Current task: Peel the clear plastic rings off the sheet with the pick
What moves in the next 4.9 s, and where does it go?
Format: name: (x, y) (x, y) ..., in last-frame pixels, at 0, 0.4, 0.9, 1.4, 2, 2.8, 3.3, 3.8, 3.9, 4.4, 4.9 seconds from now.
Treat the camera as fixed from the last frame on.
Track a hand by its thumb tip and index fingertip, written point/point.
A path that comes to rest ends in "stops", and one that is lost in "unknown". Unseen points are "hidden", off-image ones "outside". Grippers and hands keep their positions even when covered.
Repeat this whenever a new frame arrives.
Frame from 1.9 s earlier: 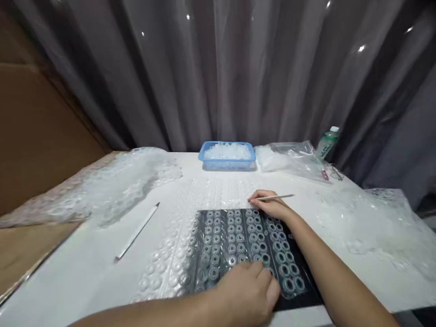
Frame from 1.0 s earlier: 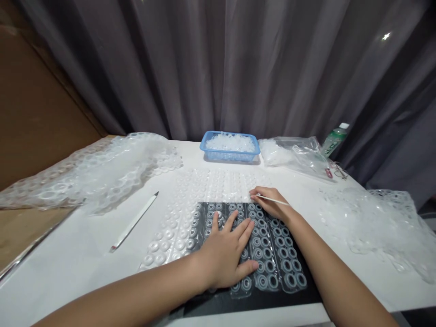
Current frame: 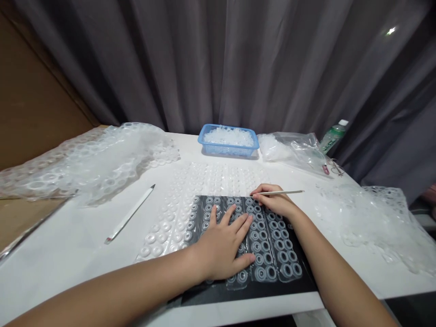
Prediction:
white pick tool: (278, 193) (275, 196) (281, 194) (279, 194) (277, 198) (285, 200) (282, 201) (283, 201) (281, 202) (296, 199) (284, 206)
right hand: (254, 196)/(252, 196) (252, 194)/(250, 196) (255, 198)/(254, 199) (254, 201)/(255, 204) (253, 202)/(251, 204) (258, 203)/(257, 202) (256, 205)/(254, 203) (255, 204)/(254, 203) (255, 205)/(253, 204) (275, 187)/(274, 188) (258, 209)/(257, 210)

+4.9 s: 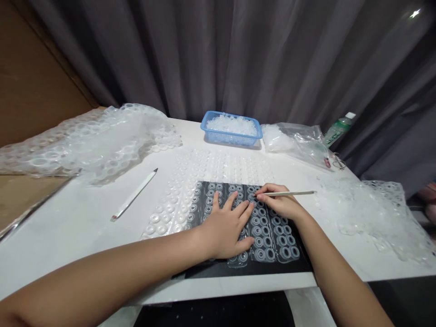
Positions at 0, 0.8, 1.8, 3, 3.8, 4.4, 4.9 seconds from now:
white pick tool: (285, 193) (277, 207) (287, 205) (293, 216) (297, 214) (293, 231) (301, 223)
left hand: (257, 239)/(256, 205) (256, 241)/(255, 205) (257, 238)/(255, 208) (256, 236)/(256, 218) (257, 236)/(254, 233) stops
right hand: (259, 196)/(257, 196) (260, 193)/(255, 196) (259, 205)/(257, 206) (262, 215)/(260, 216) (265, 220)/(264, 222) (263, 223)/(260, 229) (266, 222)/(264, 225)

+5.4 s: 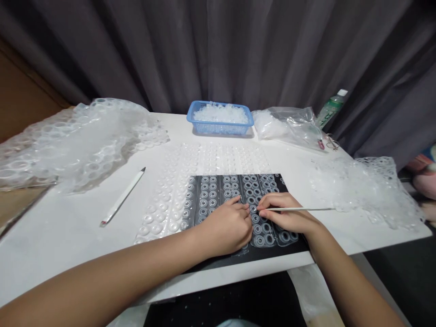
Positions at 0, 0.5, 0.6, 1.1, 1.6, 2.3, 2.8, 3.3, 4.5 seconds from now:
white pick tool: (294, 209) (295, 210) (294, 209) (311, 208) (304, 226) (315, 231) (311, 241) (304, 254) (314, 253)
left hand: (253, 229)/(251, 223) (253, 228)/(251, 221) (254, 228)/(251, 220) (252, 229)/(251, 222) (257, 231)/(249, 231) (254, 233)/(247, 233) (261, 246)/(248, 239) (258, 257)/(248, 245) (258, 257)/(247, 252)
right hand: (260, 211)/(260, 215) (260, 212)/(261, 216) (260, 211)/(261, 216) (281, 188)/(279, 190) (265, 223)/(266, 226) (285, 202)/(281, 200) (268, 238)/(267, 238) (265, 238)/(266, 244) (270, 244)/(267, 242)

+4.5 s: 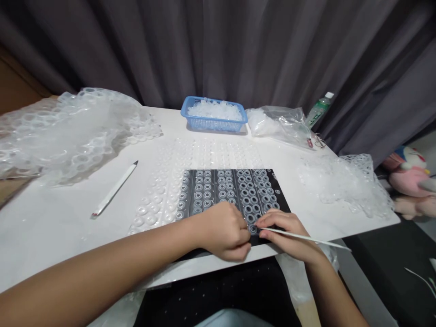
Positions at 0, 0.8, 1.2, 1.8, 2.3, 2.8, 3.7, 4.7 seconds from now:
white pick tool: (300, 237) (297, 253) (298, 253) (297, 254) (298, 254) (298, 255) (306, 242) (334, 230)
left hand: (250, 244)/(239, 240) (252, 217)/(251, 219) (251, 216)/(250, 219) (249, 218)/(251, 220) (248, 218)/(251, 219) (245, 216)/(248, 219) (251, 232)/(258, 214) (250, 232)/(245, 216)
right hand: (260, 231)/(258, 230) (265, 216)/(262, 211) (265, 217)/(262, 211) (265, 218)/(262, 212) (265, 218)/(261, 212) (265, 219)/(261, 213) (263, 237)/(267, 238) (302, 200)/(301, 201)

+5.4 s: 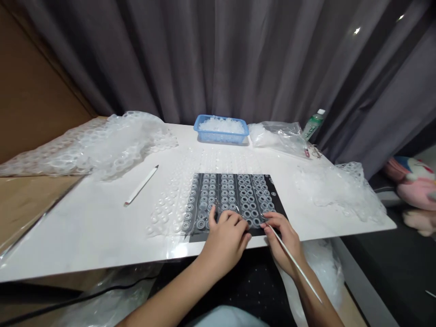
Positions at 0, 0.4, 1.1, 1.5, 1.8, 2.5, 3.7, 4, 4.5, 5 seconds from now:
white pick tool: (292, 259) (285, 266) (273, 233) (268, 236) (269, 238) (238, 218) (226, 264) (227, 266) (227, 265) (225, 263)
left hand: (249, 235)/(249, 233) (250, 241)/(254, 238) (240, 252)/(241, 235) (162, 222)/(148, 222) (155, 217)/(144, 212) (165, 263)/(177, 245) (187, 229)/(196, 217) (199, 222)/(194, 224) (198, 230)/(192, 225) (199, 228)/(195, 222)
right hand: (267, 227)/(265, 226) (265, 233)/(263, 229) (242, 232)/(242, 232) (239, 234)/(240, 237) (238, 235)/(239, 238) (228, 222)/(227, 230) (207, 225)/(209, 232) (210, 225)/(211, 233) (208, 228)/(211, 230) (209, 230)/(214, 229)

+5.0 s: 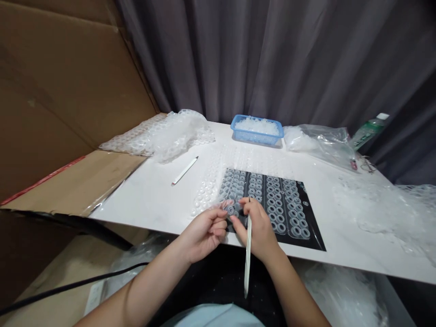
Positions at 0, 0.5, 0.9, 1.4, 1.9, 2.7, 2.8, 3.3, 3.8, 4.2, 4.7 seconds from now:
white pick tool: (248, 251) (249, 251) (252, 253) (257, 251) (271, 246) (311, 249) (319, 236) (299, 237) (299, 236) (294, 244) (289, 225)
left hand: (227, 213)/(224, 207) (226, 216)/(221, 214) (218, 224)/(223, 229) (209, 192)/(205, 183) (203, 169)/(197, 163) (228, 147)/(226, 140) (241, 170)/(238, 171) (252, 216)/(254, 196) (253, 219)/(253, 197) (253, 220)/(254, 197) (253, 218)/(255, 206)
right hand: (236, 217)/(241, 217) (235, 217)/(241, 218) (237, 218)/(244, 220) (245, 210)/(246, 215) (254, 204)/(253, 198) (295, 205)/(292, 205) (284, 207)/(290, 210) (264, 228)/(270, 232) (264, 229)/(270, 232) (262, 226)/(262, 230) (264, 216)/(266, 217)

